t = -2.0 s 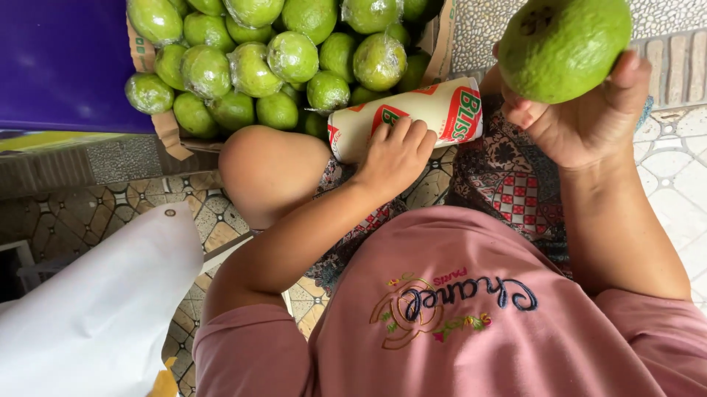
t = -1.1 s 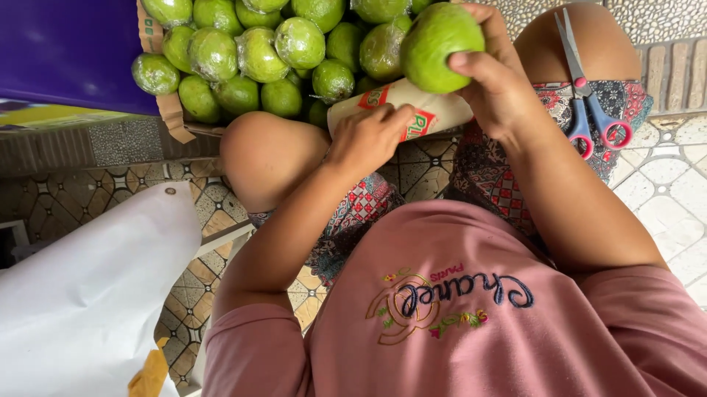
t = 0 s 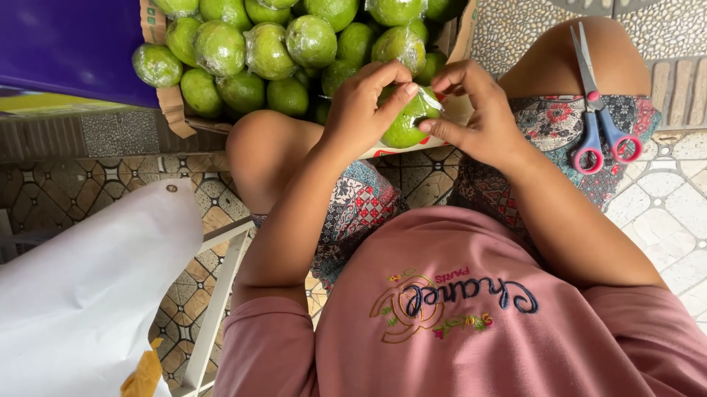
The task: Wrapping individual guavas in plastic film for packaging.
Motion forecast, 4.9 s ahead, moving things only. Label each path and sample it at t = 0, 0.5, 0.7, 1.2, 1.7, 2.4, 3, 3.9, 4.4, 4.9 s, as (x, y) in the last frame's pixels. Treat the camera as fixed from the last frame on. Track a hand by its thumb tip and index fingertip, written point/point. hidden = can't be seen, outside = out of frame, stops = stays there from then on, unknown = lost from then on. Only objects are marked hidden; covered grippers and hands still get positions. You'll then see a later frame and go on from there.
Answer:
green guava: (409, 116) (410, 120) (408, 119) (390, 121) (394, 116) (410, 127) (403, 117) (410, 99) (398, 97) (407, 95)
blue and pink scissors: (594, 104) (594, 104) (594, 104) (594, 104) (594, 104) (594, 104) (594, 104) (594, 104) (612, 82) (475, 102)
left hand: (412, 89)/(405, 89) (420, 95)/(408, 96) (412, 90)/(408, 91) (407, 76)/(402, 83) (387, 75)/(388, 61) (427, 175)/(412, 86) (398, 89)/(392, 76) (422, 137)/(398, 66) (411, 133)/(383, 64) (416, 128)/(395, 59)
right hand: (421, 127)/(438, 89) (467, 64)/(457, 67) (449, 53)/(451, 53) (380, 147)/(379, 115) (398, 148)/(372, 105) (387, 145)/(398, 74) (403, 166)/(385, 91) (605, 113)/(616, 84) (630, 137)/(636, 92) (528, 130)/(503, 81)

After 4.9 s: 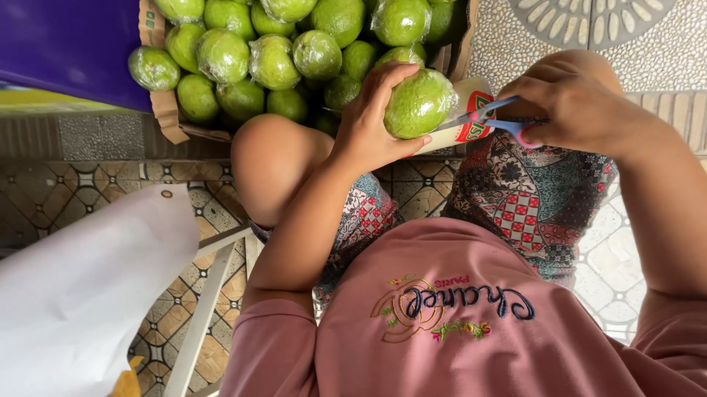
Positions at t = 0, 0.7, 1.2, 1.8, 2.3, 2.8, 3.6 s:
green guava: (420, 104) (436, 70) (433, 36) (461, 73) (464, 94) (575, 21) (458, 35)
roll of plastic film: (433, 121) (433, 121) (433, 121) (433, 121) (433, 121) (415, 126) (404, 165)
blue and pink scissors: (477, 116) (426, 135) (449, 109) (553, 96) (512, 87) (477, 78) (477, 78)
left hand: (425, 137)/(413, 69) (447, 108)/(439, 25) (465, 94)/outside (456, 95)/(445, 64) (433, 78)/(459, 80) (435, 133)/(457, 90) (412, 177)/(439, 141)
right hand: (528, 144)/(507, 97) (454, 147)/(453, 122) (464, 127)/(468, 75) (569, 154)/(567, 123) (429, 154)/(466, 69) outside (450, 24)/(446, 5)

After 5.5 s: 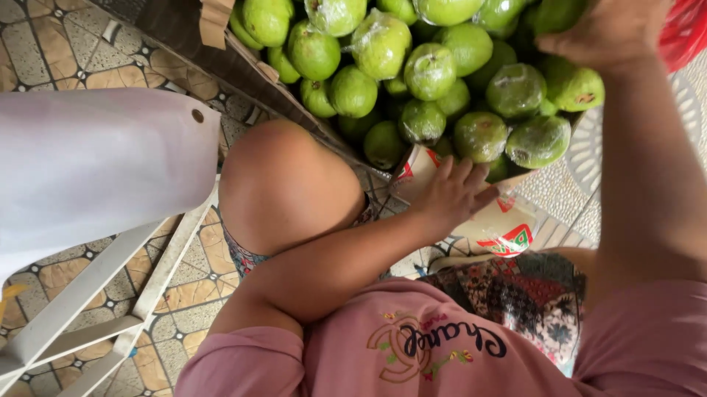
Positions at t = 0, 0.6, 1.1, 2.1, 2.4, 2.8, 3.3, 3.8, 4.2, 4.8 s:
green guava: (561, 14) (575, 227) (567, 241) (614, 252) (598, 243) (601, 244) (637, 261) (643, 242) (582, 212) (550, 255)
roll of plastic film: (464, 204) (475, 220) (501, 242) (474, 224) (474, 224) (482, 228) (478, 228) (490, 232) (499, 231) (483, 236)
left hand: (460, 206)/(493, 182) (468, 244)/(488, 183) (364, 271)/(353, 261) (431, 227)/(448, 201) (454, 223)/(451, 215) (466, 228)/(481, 229) (497, 237)/(493, 234) (516, 247)/(534, 249) (533, 255)/(559, 263) (574, 235)/(580, 234)
right hand: (561, 38)/(609, 11) (643, 242)/(578, 190) (627, 263)/(574, 218) (677, 278)/(609, 218) (659, 269)/(598, 215) (665, 270)/(600, 214) outside/(635, 222) (661, 262)/(688, 218) (568, 231)/(606, 176) (614, 230)/(549, 192)

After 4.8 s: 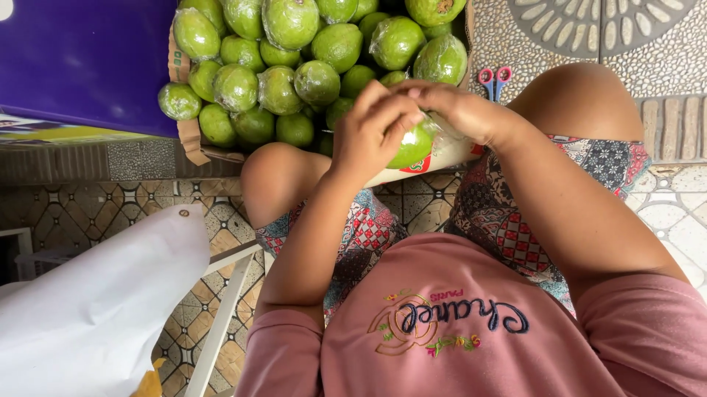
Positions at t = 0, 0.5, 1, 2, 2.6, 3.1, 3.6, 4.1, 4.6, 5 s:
green guava: (409, 141) (397, 138) (401, 141) (383, 146) (394, 154) (405, 150) (398, 140) (410, 136) (408, 124) (400, 104)
left hand: (414, 116)/(417, 112) (405, 109)/(402, 108) (407, 115)/(405, 113) (399, 101)/(401, 100) (391, 105)/(402, 115) (409, 185)/(402, 104) (370, 117)/(408, 113) (387, 144)/(369, 88) (434, 153)/(382, 87) (422, 136)/(384, 75)
right hand: (411, 94)/(384, 99) (411, 137)/(431, 117) (435, 96)/(433, 102) (375, 169)/(369, 133) (388, 186)/(369, 135) (410, 164)/(396, 88) (400, 163)/(377, 108) (414, 123)/(399, 104) (441, 52)/(430, 52) (469, 116)/(467, 87)

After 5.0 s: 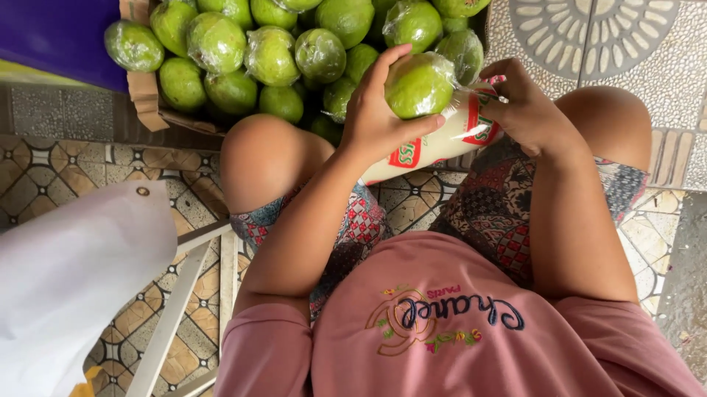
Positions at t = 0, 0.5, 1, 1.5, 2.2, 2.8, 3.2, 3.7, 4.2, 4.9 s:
green guava: (420, 85) (433, 66) (428, 82) (433, 73) (432, 66) (420, 61) (412, 54) (411, 47) (415, 43) (373, 12)
blue and pink scissors: (495, 82) hidden hidden hidden outside (490, 106) (443, 105) (398, 119) (376, 125) (510, 47)
left hand: (436, 124)/(409, 48) (444, 111)/(431, 34) (442, 122)/(434, 42) (447, 116)/(440, 33) (442, 113)/(433, 26) (432, 109)/(416, 18) (422, 104)/(406, 12) (421, 96)/(403, 5) (422, 88)/(405, 2) (372, 17)/outside
right hand: (482, 109)/(482, 78) (496, 84)/(502, 84) (503, 126)/(502, 115) (498, 133)/(496, 109) (633, 15)/outside (535, 137)/(505, 92) (507, 129)/(463, 87) (464, 132)/(438, 112) (446, 135)/(425, 112) (525, 71)/(527, 35)

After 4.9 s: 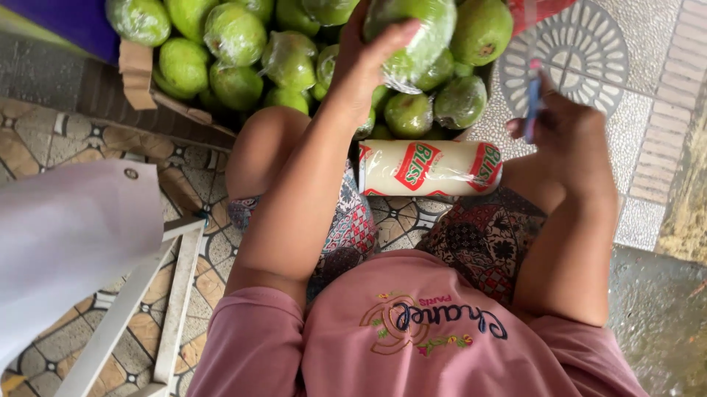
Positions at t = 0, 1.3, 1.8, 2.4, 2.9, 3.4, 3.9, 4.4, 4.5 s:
green guava: (410, 33) (451, 71) (459, 88) (460, 91) (460, 91) (461, 88) (471, 102) (470, 89) (472, 90)
blue and pink scissors: (534, 88) (576, 181) (570, 185) (609, 191) stops
left hand: (412, 36)/(407, 1) (442, 92)/(430, 43) (458, 109)/(450, 59) (456, 121)/(449, 54) (460, 122)/(449, 57) (457, 117)/(447, 54) (467, 127)/(458, 71) (475, 126)/(446, 62) (478, 126)/(456, 63)
right hand: (523, 115)/(530, 85) (559, 225)/(549, 219) (569, 198)/(584, 184) (538, 155)/(554, 152) (493, 99)/(499, 109) (486, 105)/(492, 109) (542, 71)/(536, 81) (516, 79)/(517, 89) (523, 73)/(522, 82)

